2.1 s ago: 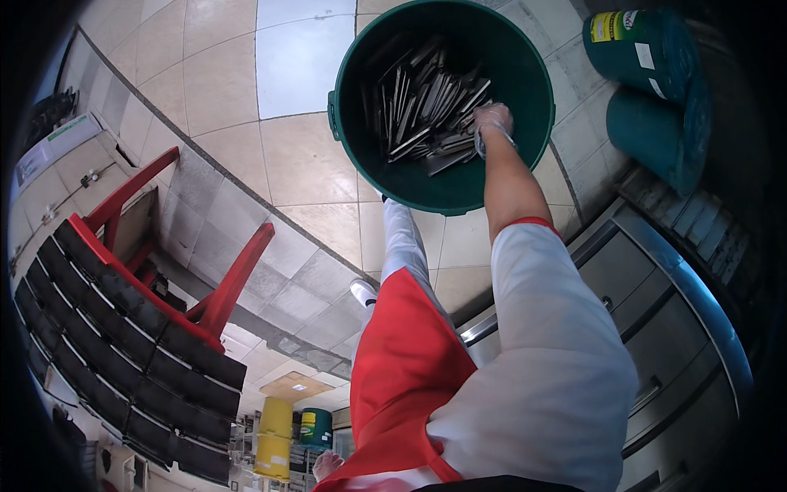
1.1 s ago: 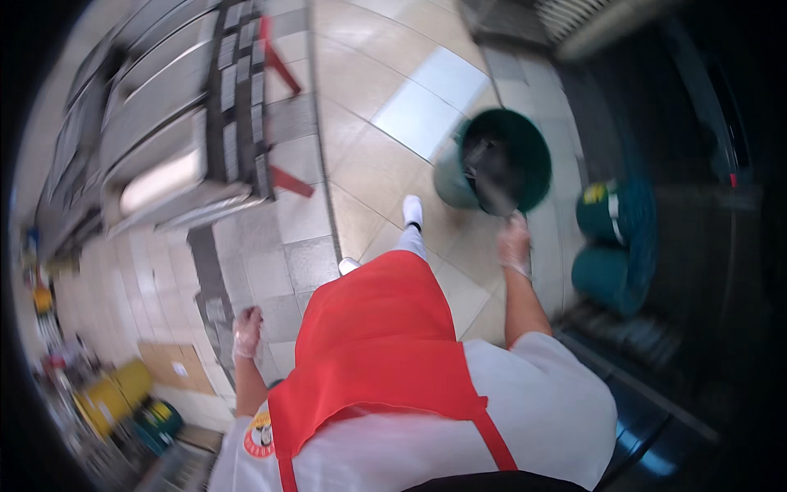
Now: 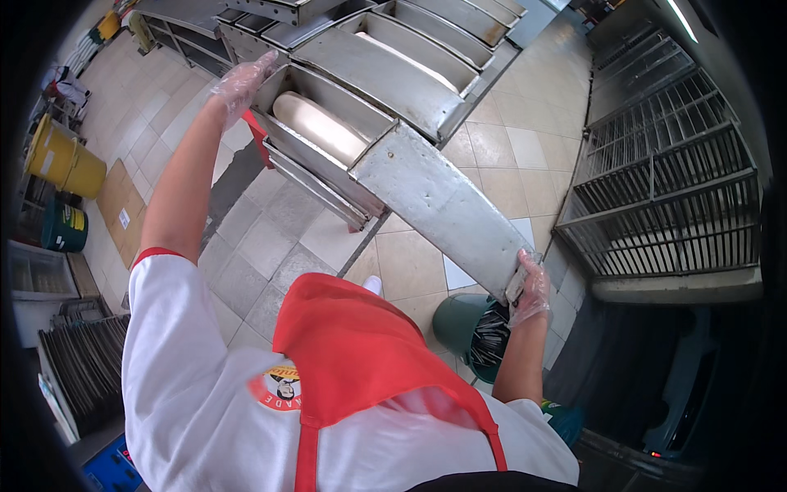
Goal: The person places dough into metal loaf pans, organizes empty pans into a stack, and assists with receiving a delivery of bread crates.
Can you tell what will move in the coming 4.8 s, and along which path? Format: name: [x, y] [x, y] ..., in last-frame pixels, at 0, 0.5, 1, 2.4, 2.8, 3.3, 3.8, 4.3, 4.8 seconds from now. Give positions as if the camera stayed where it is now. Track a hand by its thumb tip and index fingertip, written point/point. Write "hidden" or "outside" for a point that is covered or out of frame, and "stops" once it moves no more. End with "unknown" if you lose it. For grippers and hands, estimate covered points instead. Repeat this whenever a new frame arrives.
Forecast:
flat metal loaf pan lid: [443, 209] [480, 241] [492, 246] [344, 140] [345, 135] [322, 141] [152, 151] [96, 160] [125, 211]
pair of metal loaf pans: [347, 105] [347, 105] [347, 105] [359, 102] [365, 103] [326, 88] [131, 120] [84, 169] [119, 221]
left hand: [274, 56]/[272, 74] [284, 51]/[281, 75] [293, 75]/[289, 75] [286, 64]/[289, 79] [317, 49]/[312, 58] [269, 39]/[267, 66] [83, 144]/[99, 150] [78, 214]/[86, 218] [127, 243]/[137, 248]
right hand: [525, 254]/[521, 252] [541, 280]/[534, 281] [552, 272]/[548, 274] [425, 149]/[441, 165] [452, 136]/[470, 155] [466, 108]/[491, 130] [212, 21]/[238, 17] [88, 118]/[96, 112] [109, 206]/[112, 201]

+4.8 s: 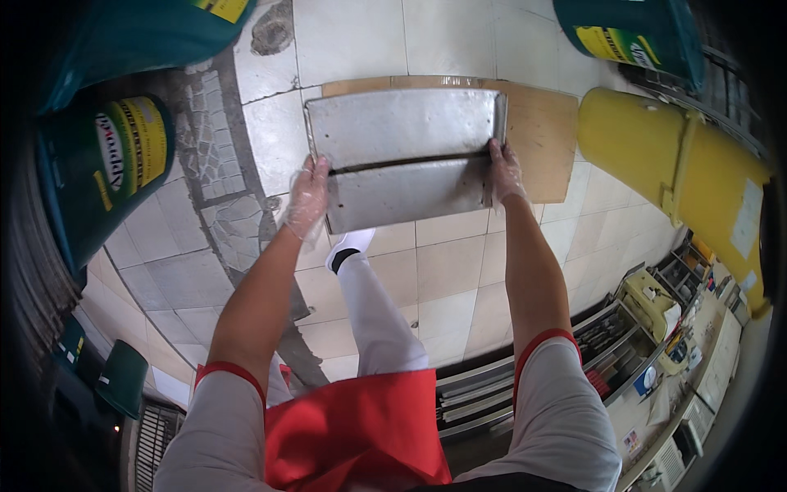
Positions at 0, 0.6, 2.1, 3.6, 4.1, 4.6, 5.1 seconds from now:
flat metal loaf pan lid: [409, 194] [388, 137] stops
pair of metal loaf pans: [408, 160] [388, 111] stops
left hand: [322, 159]/[311, 157] [295, 144]/[285, 143] [329, 417]/[326, 405] [447, 385]/[438, 378] [502, 391]/[480, 369] [451, 402]/[442, 392] [455, 397]/[442, 383]
right hand: [494, 142]/[503, 142] [460, 134]/[475, 126] [564, 389]/[567, 374] [652, 317]/[648, 303] [653, 312]/[648, 301] [658, 301]/[655, 287] [671, 306]/[669, 288]

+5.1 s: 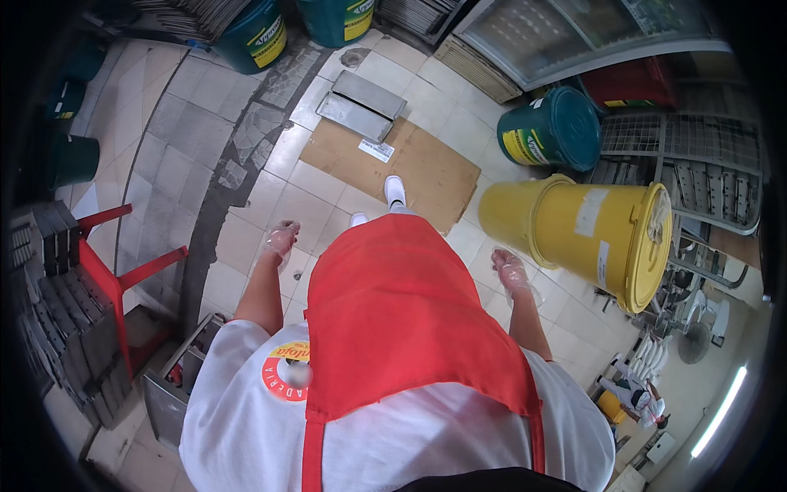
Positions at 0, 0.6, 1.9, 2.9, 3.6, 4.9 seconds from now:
left hand: [299, 224]/[296, 225] [274, 232]/[273, 233] [134, 217]/[143, 220] [74, 148]/[78, 148] [77, 152]/[80, 153] [93, 96]/[97, 94]
right hand: [494, 256]/[496, 253] [471, 259]/[471, 260] [162, 78]/[168, 76] [112, 41]/[116, 38] [85, 51]/[88, 51] [81, 170]/[85, 168]

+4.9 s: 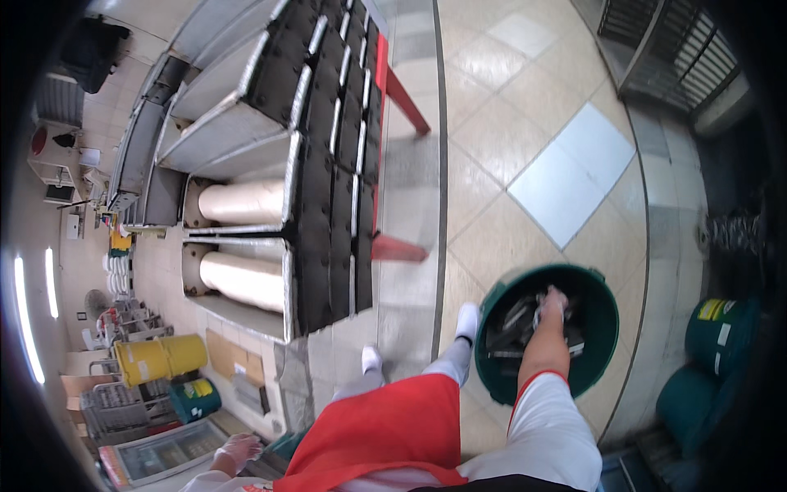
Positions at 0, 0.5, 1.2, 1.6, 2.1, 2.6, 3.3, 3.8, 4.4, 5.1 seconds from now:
flat metal loaf pan lid: hidden [568, 322] [448, 422] [467, 237] [422, 170] [246, 191] [251, 185] stops
flat metal loaf pan lid: hidden hidden hidden hidden hidden hidden hidden hidden [502, 433] [514, 419]
left hand: [255, 441]/[259, 441] [255, 395]/[258, 397] [153, 265]/[160, 252] [181, 212]/[200, 218] [187, 229]/[197, 227] [180, 216]/[197, 214] [215, 310]/[222, 309] [227, 406]/[227, 408] [450, 416]/[488, 422] [291, 462]/[273, 461]
right hand: [549, 285]/[549, 287] [592, 325]/[594, 321] [506, 417]/[514, 417] [718, 267]/[705, 257] [578, 109]/[576, 120] [329, 133]/[363, 134] [491, 375]/[495, 371] [509, 301]/[509, 303] [463, 489]/[455, 480] [479, 436]/[488, 419]

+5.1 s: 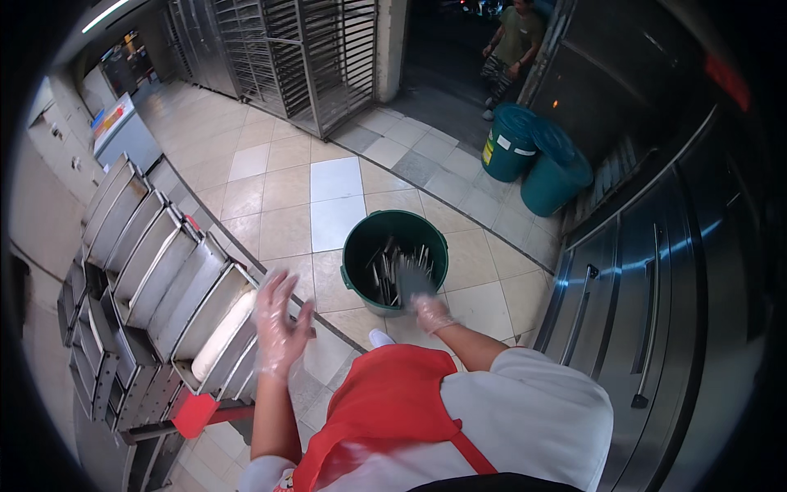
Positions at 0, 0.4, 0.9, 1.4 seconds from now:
flat metal loaf pan lid: [414, 280] [408, 241] [319, 233] [232, 317]
left hand: [309, 304]/[293, 279] [191, 407]/[175, 405] [175, 371]/[187, 369] [177, 364]/[191, 376]
right hand: [419, 308]/[410, 299] [458, 213]/[462, 216] [352, 187]/[358, 187] [260, 262]/[263, 251]

